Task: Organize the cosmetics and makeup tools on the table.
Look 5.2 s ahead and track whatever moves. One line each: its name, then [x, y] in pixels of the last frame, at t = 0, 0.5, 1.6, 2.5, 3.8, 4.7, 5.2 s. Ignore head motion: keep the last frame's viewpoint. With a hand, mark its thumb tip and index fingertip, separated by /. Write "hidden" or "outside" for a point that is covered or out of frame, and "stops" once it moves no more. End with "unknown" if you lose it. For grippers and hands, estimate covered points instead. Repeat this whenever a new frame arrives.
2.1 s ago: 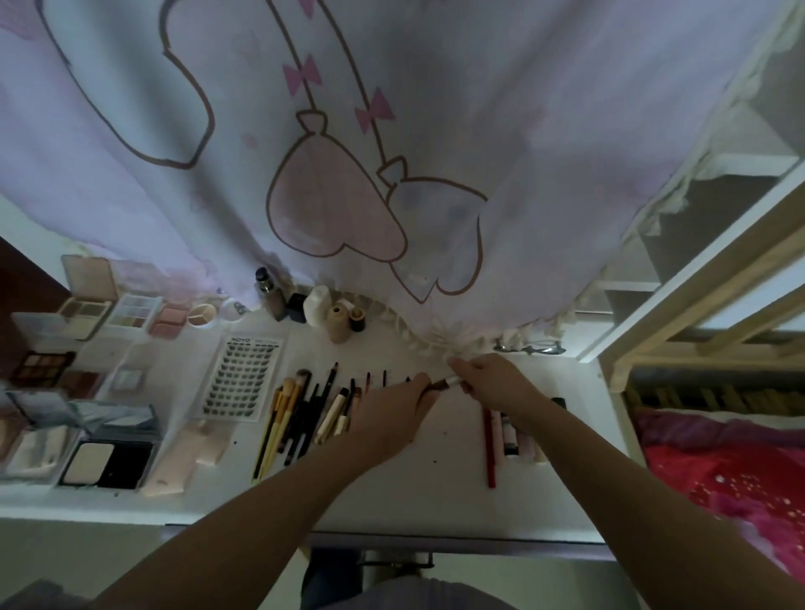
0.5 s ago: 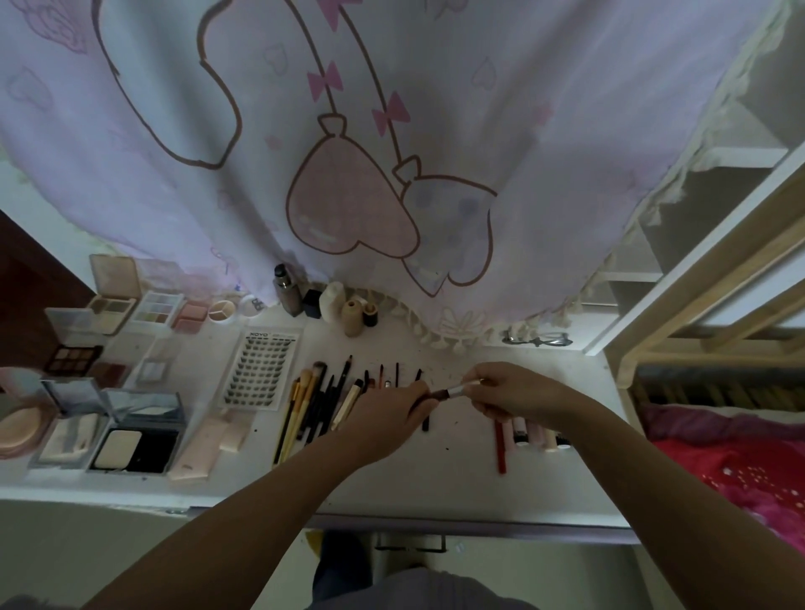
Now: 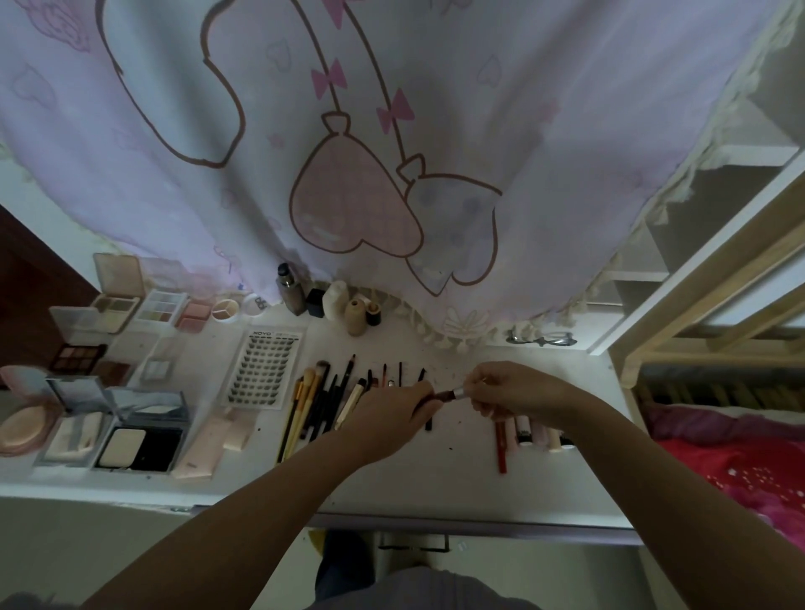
dark red slim lip gloss tube: [439, 397] [409, 400] [435, 404] [426, 403] stops
lip gloss wand with silver cap: [462, 392] [490, 384] [442, 367] stops
red lip liner pencil: [501, 445] [501, 445] [501, 445] [484, 421] [456, 407] [451, 394] [451, 394]
slim pale pink lip gloss tube: [511, 435] [511, 435] [511, 435] [511, 435] hidden [510, 422] [499, 400]
left hand: [436, 401]/[425, 408] [409, 401]/[402, 407] [439, 393]/[417, 389] [488, 406]/[473, 409] [459, 394]/[455, 408] [503, 417]/[490, 418] [503, 406]/[485, 411]
right hand: [458, 386]/[461, 398] [501, 380]/[507, 389] [441, 412]/[450, 423] [477, 365]/[487, 379] [494, 409]/[491, 409] [523, 393]/[519, 398] [494, 370]/[504, 385]

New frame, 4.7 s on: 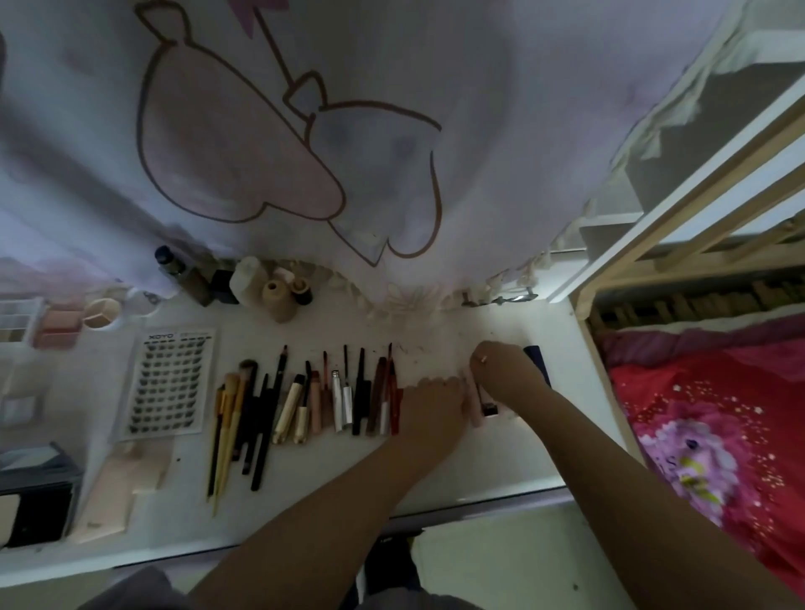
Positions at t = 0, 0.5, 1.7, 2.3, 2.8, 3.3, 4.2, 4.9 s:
slim pale pink lip gloss tube: [473, 397] [460, 380] [343, 388] [423, 348] [434, 340] [440, 333] [440, 333] [449, 322]
small peach applicator cap: hidden hidden [510, 336] [463, 344] [446, 335] stops
white lip tint bottle with black base: [488, 402] [488, 402] [488, 402] [488, 402] [488, 402] [475, 398] [453, 389] [466, 405]
left hand: [465, 391]/[450, 391] [463, 381]/[445, 385] [346, 375]/[343, 394] [427, 348]/[424, 341] [428, 346]/[420, 336] [426, 397]/[420, 353] [447, 383]/[444, 379] [437, 314]/[439, 314]
right hand: [484, 360]/[479, 363] [451, 341]/[462, 353] [508, 327]/[508, 339] [464, 339]/[465, 338] [447, 338]/[444, 332] [453, 380]/[447, 364] [450, 374]/[446, 379] [455, 379]/[448, 381]

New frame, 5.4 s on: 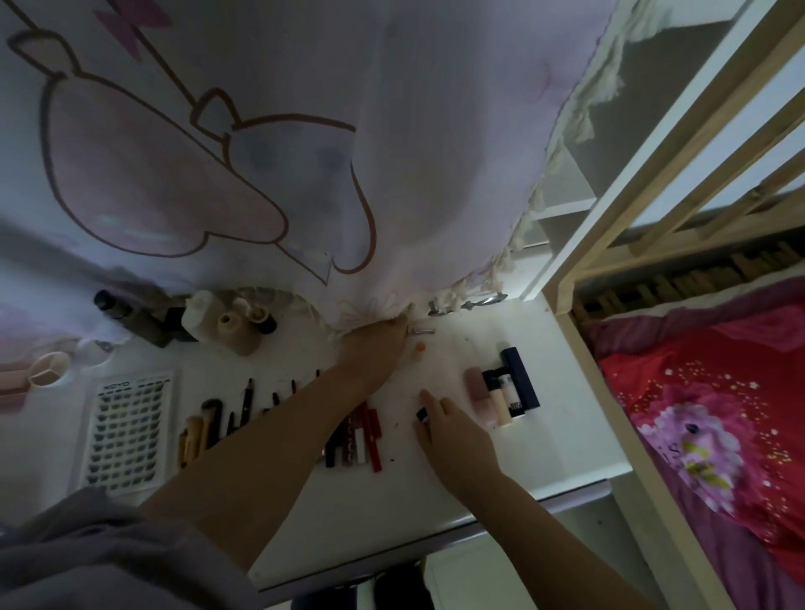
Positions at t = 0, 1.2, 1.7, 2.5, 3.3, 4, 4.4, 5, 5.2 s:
white lip tint bottle with black base: [424, 419] [438, 425] [434, 429] [427, 409] [411, 435] [385, 410] [384, 393] stops
black lip tint applicator cap: hidden hidden hidden [436, 393] [436, 420] [456, 404] [414, 386] [407, 387] [407, 387]
left hand: [403, 324]/[400, 317] [432, 420]/[425, 402] [448, 416]/[437, 420] [436, 406]/[434, 376] [424, 426]/[411, 440] [392, 417]/[392, 411] [390, 392]/[382, 385] [402, 423]/[394, 425] [468, 421]/[460, 405]
right hand: [414, 413]/[419, 384] [446, 388]/[430, 409] [435, 390]/[454, 429] [429, 355]/[447, 397] [428, 418]/[424, 416] [458, 410]/[445, 406] [414, 394]/[415, 381] [462, 370]/[454, 357] [456, 360]/[472, 351]

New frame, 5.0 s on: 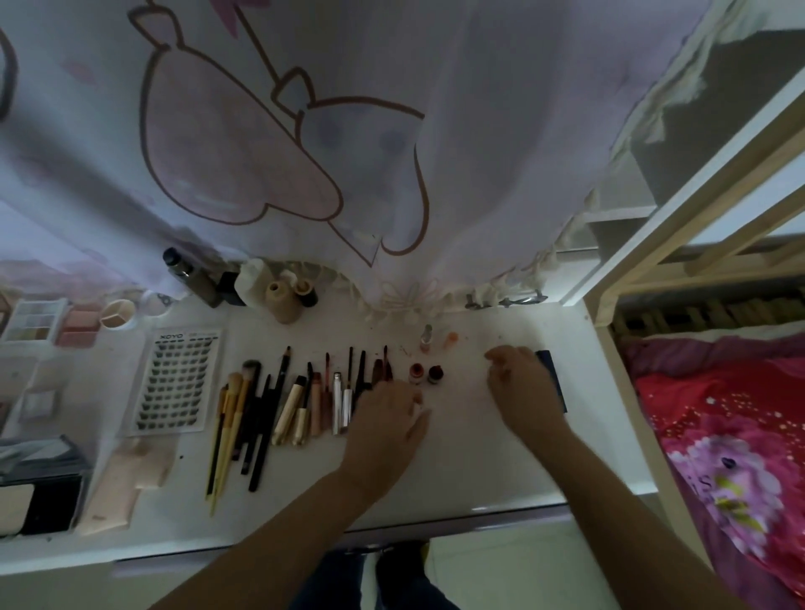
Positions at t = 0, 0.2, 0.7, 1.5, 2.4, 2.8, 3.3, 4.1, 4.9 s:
mauve lip gloss tube: [505, 399] [505, 400] [489, 365] [471, 374] [465, 407] [464, 410] [460, 441] [425, 418] [416, 401]
mauve applicator cap: hidden hidden hidden hidden [480, 417] [481, 418] [486, 442] [476, 412] [436, 397]
left hand: [426, 407]/[418, 408] [491, 416]/[484, 399] [482, 403]/[494, 359] [471, 390]/[472, 391] [456, 421]/[455, 416] [454, 420]/[455, 422] [458, 442]/[457, 462] [432, 433]/[428, 419] [412, 427]/[397, 413]
right hand: [491, 366]/[485, 351] [486, 355]/[503, 349] [477, 339]/[487, 351] [479, 366]/[483, 379] [463, 397]/[471, 414] [469, 384]/[474, 427] [472, 437]/[481, 444] [465, 419]/[467, 411] [486, 393]/[478, 377]

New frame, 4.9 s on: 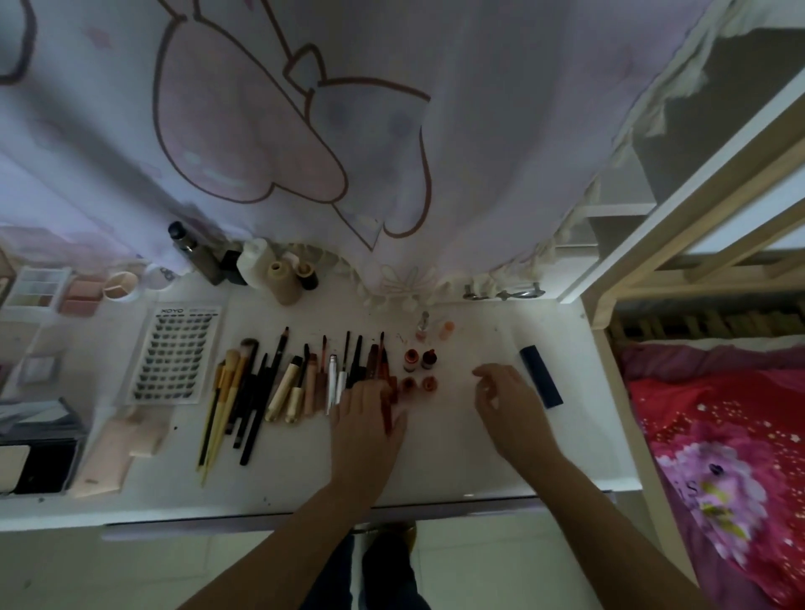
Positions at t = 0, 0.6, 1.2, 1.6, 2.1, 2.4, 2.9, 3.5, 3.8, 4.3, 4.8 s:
beige lip gloss tube: hidden [482, 397] [472, 425] [414, 455] [401, 495] [432, 483] [491, 357] [479, 340] stops
black lip gloss applicator cap: [493, 378] [492, 375] [492, 420] [440, 450] [433, 495] [505, 468] [534, 342] [488, 338] stops
white lip tint bottle with black base: [508, 402] [508, 402] [508, 402] [508, 402] [508, 402] [508, 402] [508, 402] [500, 393] [497, 389] [509, 411] [512, 421]
black lip tint applicator cap: [500, 376] [500, 376] [500, 376] [500, 376] [500, 376] [500, 376] [500, 376] [500, 376] [500, 376] [510, 387] [525, 403]
left hand: [404, 412]/[390, 398] [487, 400]/[483, 405] [473, 416]/[470, 424] [414, 452]/[426, 428] [402, 488]/[412, 466] [441, 476]/[436, 491] [491, 357]/[481, 349] [482, 341]/[446, 322] [497, 390]/[477, 393] [499, 409]/[488, 398] [501, 409]/[495, 404]
right hand: [479, 383]/[472, 367] [479, 374]/[488, 385] [485, 405]/[481, 421] [434, 426]/[437, 460] [429, 463]/[426, 493] [506, 469]/[500, 465] [532, 349]/[529, 337] [489, 341]/[487, 326] [514, 357]/[507, 358] [493, 379]/[514, 405] [511, 392]/[513, 393]

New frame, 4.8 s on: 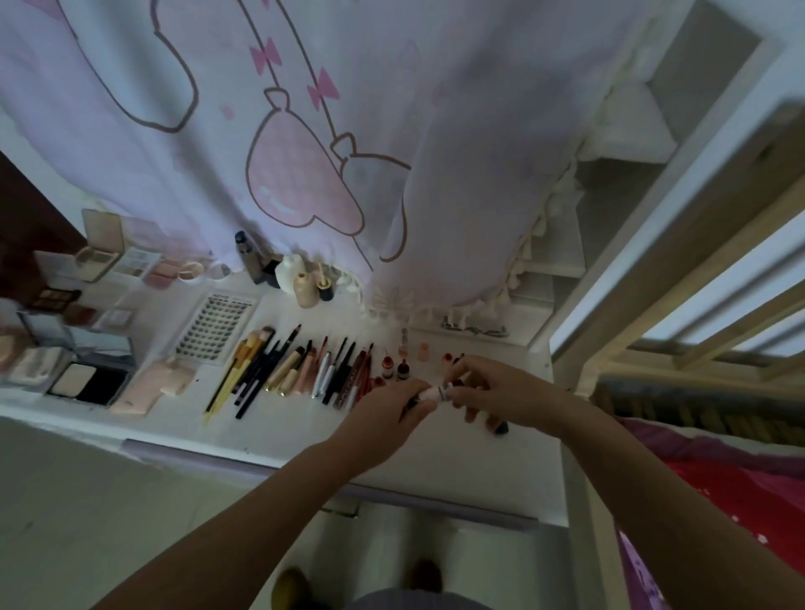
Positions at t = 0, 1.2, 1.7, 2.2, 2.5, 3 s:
black lip tint applicator cap: [447, 391] [467, 397] [453, 387] stops
navy blue cosmetic tube: [489, 397] [489, 397] [489, 397] [495, 402] [512, 413] [501, 404]
navy blue tube cap: hidden hidden hidden hidden [483, 420] [425, 420]
left hand: [433, 398]/[432, 397] [433, 406]/[430, 405] [432, 391]/[430, 392] [465, 427]/[460, 424] [496, 424]/[488, 413] [438, 426]/[437, 418]
right hand: [441, 385]/[443, 386] [462, 405]/[462, 399] [448, 394]/[455, 383] [494, 410]/[508, 408] [495, 420]/[495, 417] [494, 416]/[489, 401]

